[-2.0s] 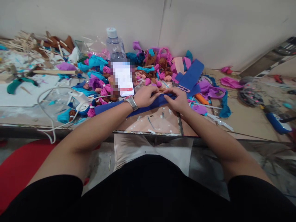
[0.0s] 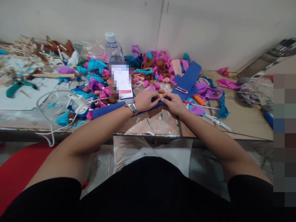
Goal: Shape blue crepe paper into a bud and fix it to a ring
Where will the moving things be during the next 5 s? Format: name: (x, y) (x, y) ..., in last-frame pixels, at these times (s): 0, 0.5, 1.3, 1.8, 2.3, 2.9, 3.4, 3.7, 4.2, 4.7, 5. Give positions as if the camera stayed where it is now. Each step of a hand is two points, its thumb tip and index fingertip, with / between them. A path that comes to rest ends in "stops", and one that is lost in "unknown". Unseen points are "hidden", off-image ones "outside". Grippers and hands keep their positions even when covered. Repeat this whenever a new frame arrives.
left hand: (159, 99)/(159, 100) (160, 100)/(160, 101) (158, 100)/(158, 100) (158, 100)/(158, 100) (156, 103)/(157, 104) (153, 101)/(158, 103) (152, 100)/(156, 102) (153, 99)/(156, 102) (157, 100)/(156, 103) stops

